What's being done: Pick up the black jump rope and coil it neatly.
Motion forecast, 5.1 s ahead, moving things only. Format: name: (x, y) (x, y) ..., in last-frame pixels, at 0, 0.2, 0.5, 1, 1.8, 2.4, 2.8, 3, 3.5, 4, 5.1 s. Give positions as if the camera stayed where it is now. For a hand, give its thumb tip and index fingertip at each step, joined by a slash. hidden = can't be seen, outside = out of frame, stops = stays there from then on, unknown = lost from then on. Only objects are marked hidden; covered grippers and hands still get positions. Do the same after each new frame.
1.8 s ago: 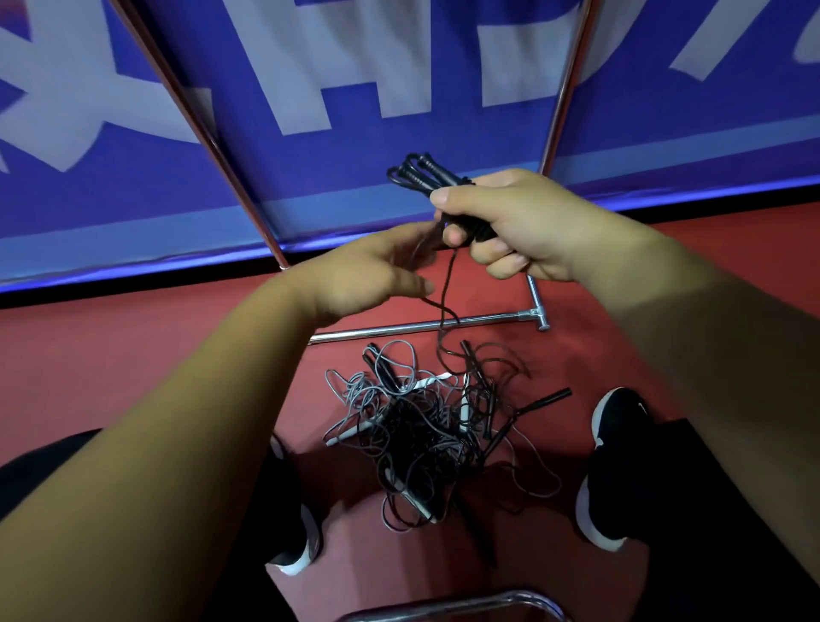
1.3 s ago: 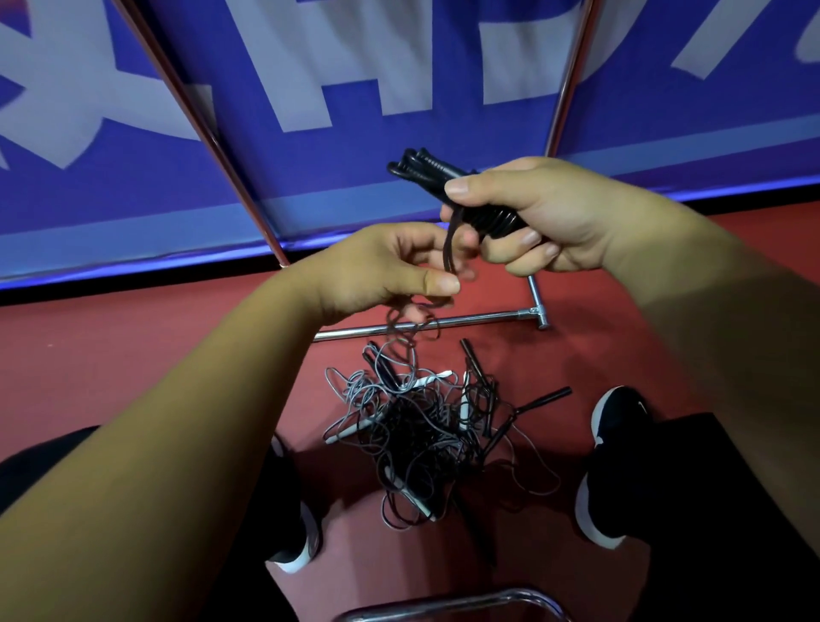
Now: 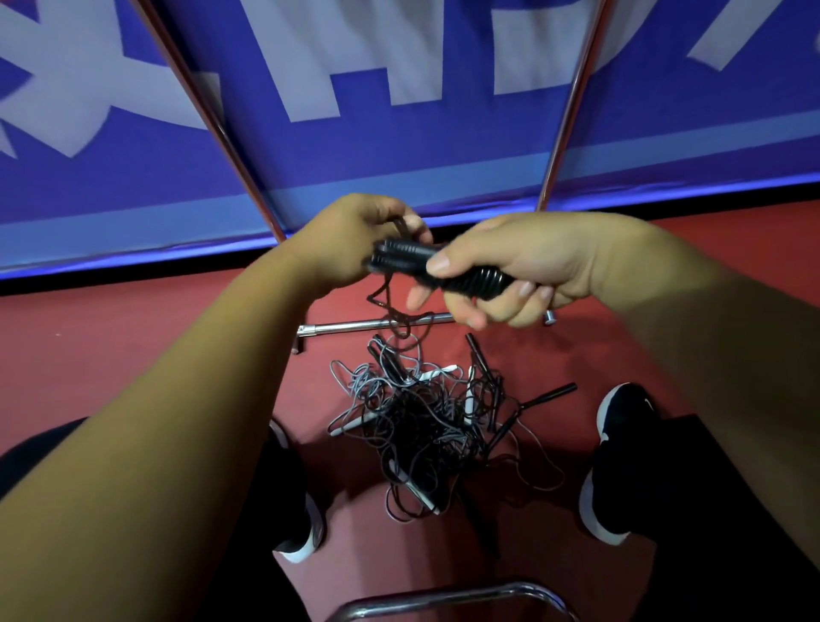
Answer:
black jump rope: (456, 272) (465, 324) (472, 243) (467, 208) (473, 205) (488, 204) (488, 205) (492, 188) (479, 191) (476, 200) (448, 225)
left hand: (408, 235)/(414, 242) (425, 234)/(433, 243) (430, 258)/(438, 246) (408, 225)/(399, 236) (387, 238)/(380, 225) (415, 240)/(422, 243) (447, 262)/(434, 273) (426, 270)/(407, 279) (380, 242)/(399, 245) (446, 236)/(415, 166) (492, 283)/(415, 157)
right hand: (434, 274)/(423, 308) (439, 337)/(443, 344) (465, 258)/(476, 268) (454, 165)/(454, 213) (452, 167)/(459, 206) (469, 165)/(462, 211) (464, 153)/(457, 217) (470, 137)/(464, 193) (457, 154)/(454, 187) (456, 162)/(453, 200) (432, 183)/(410, 211)

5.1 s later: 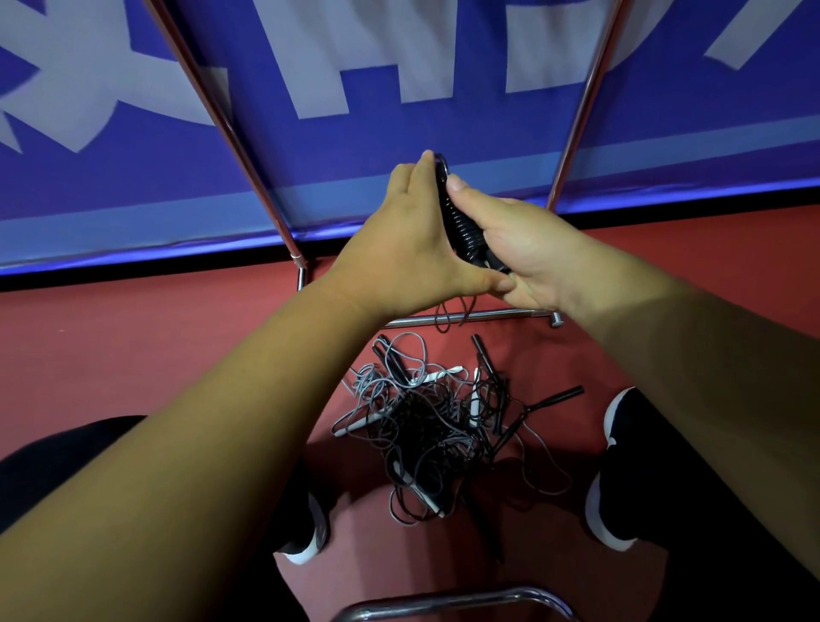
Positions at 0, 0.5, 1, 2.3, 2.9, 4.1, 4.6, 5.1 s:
black jump rope: (463, 226) (456, 230) (460, 243) (492, 210) (491, 316) (491, 217) (498, 213) (481, 255)
left hand: (508, 286)/(430, 155) (419, 183)/(426, 196) (414, 207)/(426, 218) (432, 270)/(446, 270) (446, 241)/(457, 234) (429, 158)/(450, 183) (448, 269)/(432, 265) (417, 250)/(430, 260)
right hand: (447, 182)/(423, 211) (428, 214)/(443, 232) (430, 234)/(442, 247) (467, 176)/(471, 219) (451, 319)/(469, 321) (475, 151)/(463, 197) (473, 154)/(476, 204) (446, 228)/(451, 266)

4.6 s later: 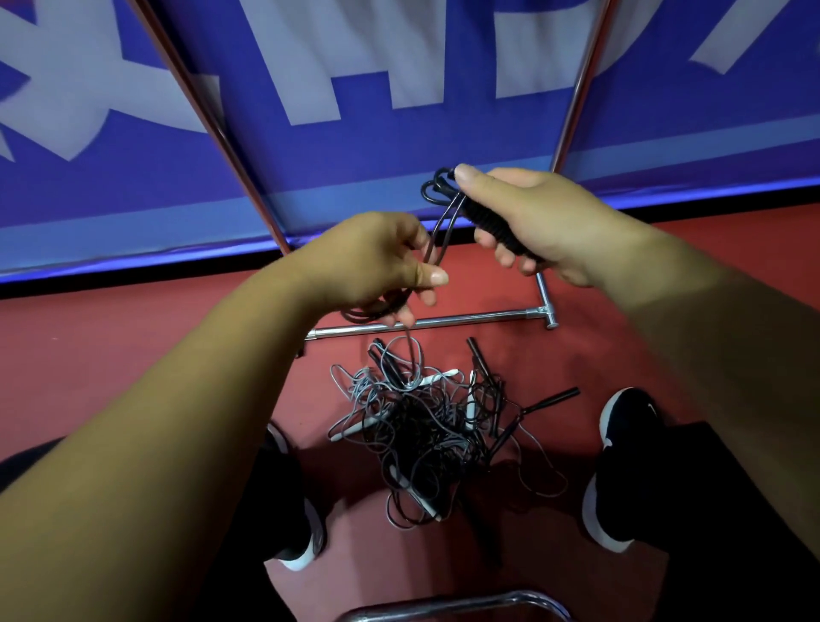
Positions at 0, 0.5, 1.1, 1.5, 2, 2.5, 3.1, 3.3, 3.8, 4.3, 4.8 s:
black jump rope: (486, 218) (470, 259) (493, 270) (465, 248) (480, 227) (471, 254) (482, 323) (482, 292) (465, 245) (476, 231) (470, 236)
left hand: (438, 274)/(422, 270) (407, 255)/(420, 265) (429, 286)/(437, 269) (404, 256)/(395, 258) (412, 171)/(451, 179) (414, 287)/(413, 279) (428, 262)/(438, 257) (423, 263)/(446, 250) (430, 247)/(424, 267) (424, 257)/(438, 246) (410, 194)/(432, 229)
right hand: (460, 160)/(464, 209) (434, 232)/(441, 271) (463, 252)/(470, 263) (431, 200)/(433, 231) (451, 164)/(458, 197) (426, 224)/(437, 254) (425, 319)/(449, 331) (439, 280)/(452, 288) (449, 174)/(438, 227) (458, 181)/(448, 208) (447, 183)/(444, 209)

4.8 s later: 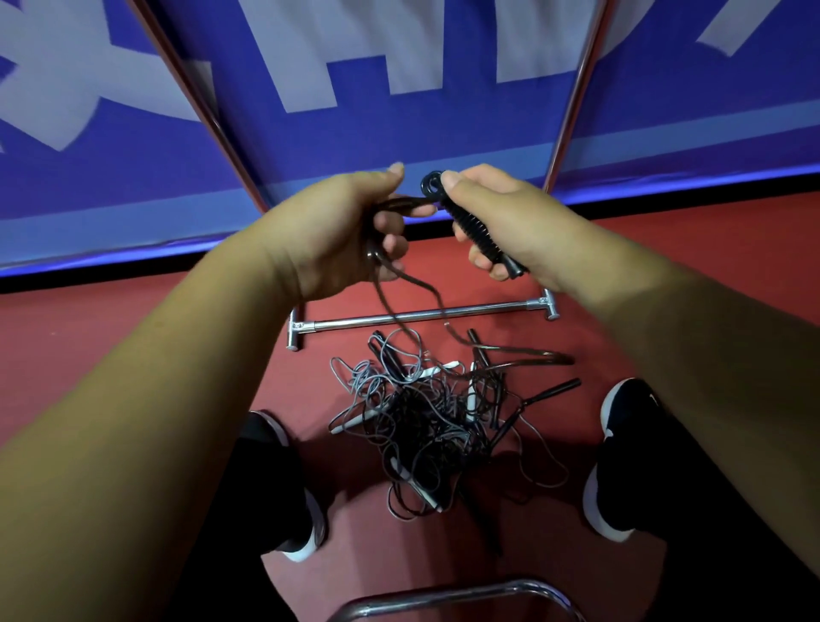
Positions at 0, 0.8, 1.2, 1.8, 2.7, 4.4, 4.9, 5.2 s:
black jump rope: (470, 224) (472, 215) (467, 236) (463, 316) (452, 253) (471, 233) (464, 268) (466, 312)
left hand: (409, 181)/(431, 217) (436, 235)/(455, 256) (442, 293)/(438, 294) (419, 262)/(435, 256) (425, 254)/(421, 277) (437, 305)/(412, 303) (397, 259)/(413, 253) (424, 265)/(430, 250)
right hand: (447, 169)/(444, 196) (441, 160)/(456, 218) (433, 185)/(447, 249) (410, 278)/(433, 313) (433, 191)/(431, 235) (440, 171)/(440, 238) (425, 216)/(426, 293) unknown

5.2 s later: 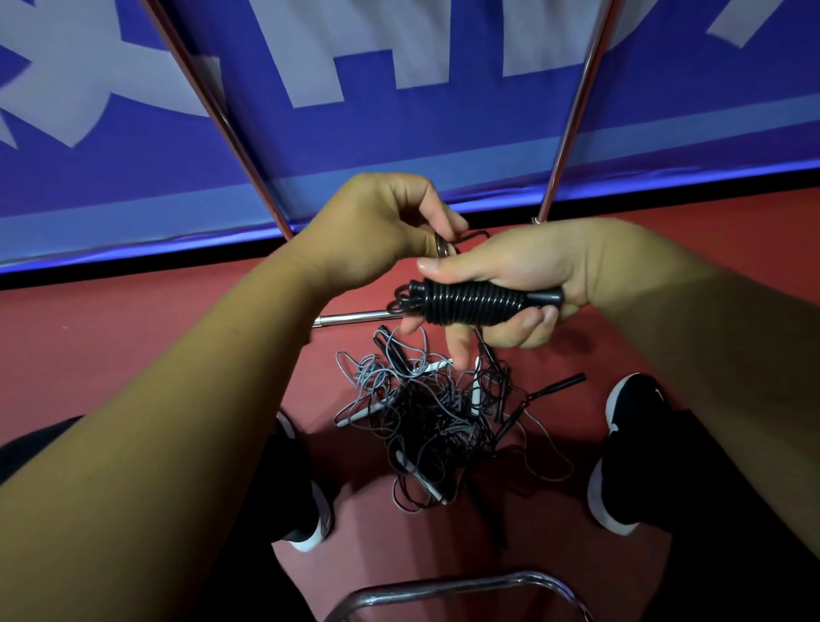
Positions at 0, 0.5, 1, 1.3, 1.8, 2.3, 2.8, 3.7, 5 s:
black jump rope: (473, 303) (471, 274) (464, 214) (452, 226) (431, 276) (434, 269) (447, 252) (459, 234) (481, 230)
left hand: (430, 256)/(437, 241) (414, 246)/(407, 232) (385, 174)/(389, 184) (366, 139)/(371, 147) (425, 185)/(384, 164) (375, 198)/(379, 208) (410, 196)/(420, 202) (425, 195)/(445, 201) (437, 182)/(440, 184)

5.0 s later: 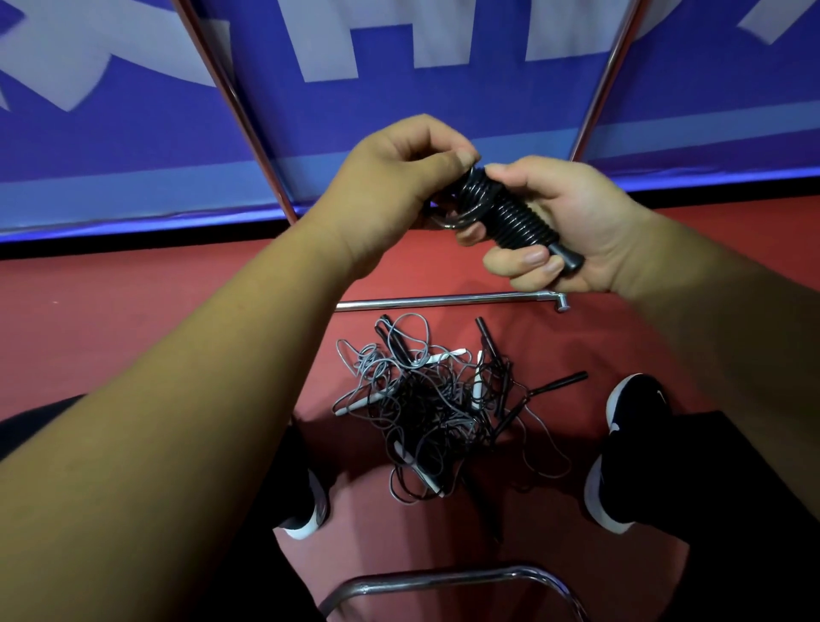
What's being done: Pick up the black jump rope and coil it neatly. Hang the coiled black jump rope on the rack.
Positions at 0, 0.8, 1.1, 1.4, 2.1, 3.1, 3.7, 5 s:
black jump rope: (507, 218) (473, 218) (465, 270) (438, 236) (434, 61) hidden outside hidden
left hand: (464, 164)/(467, 166) (462, 136)/(475, 140) (453, 130)/(455, 117) (440, 145)/(437, 101) outside unknown
right hand: (486, 177)/(456, 212) (445, 228)/(450, 227) (442, 251)/(432, 246) (463, 172)/(453, 174) outside unknown

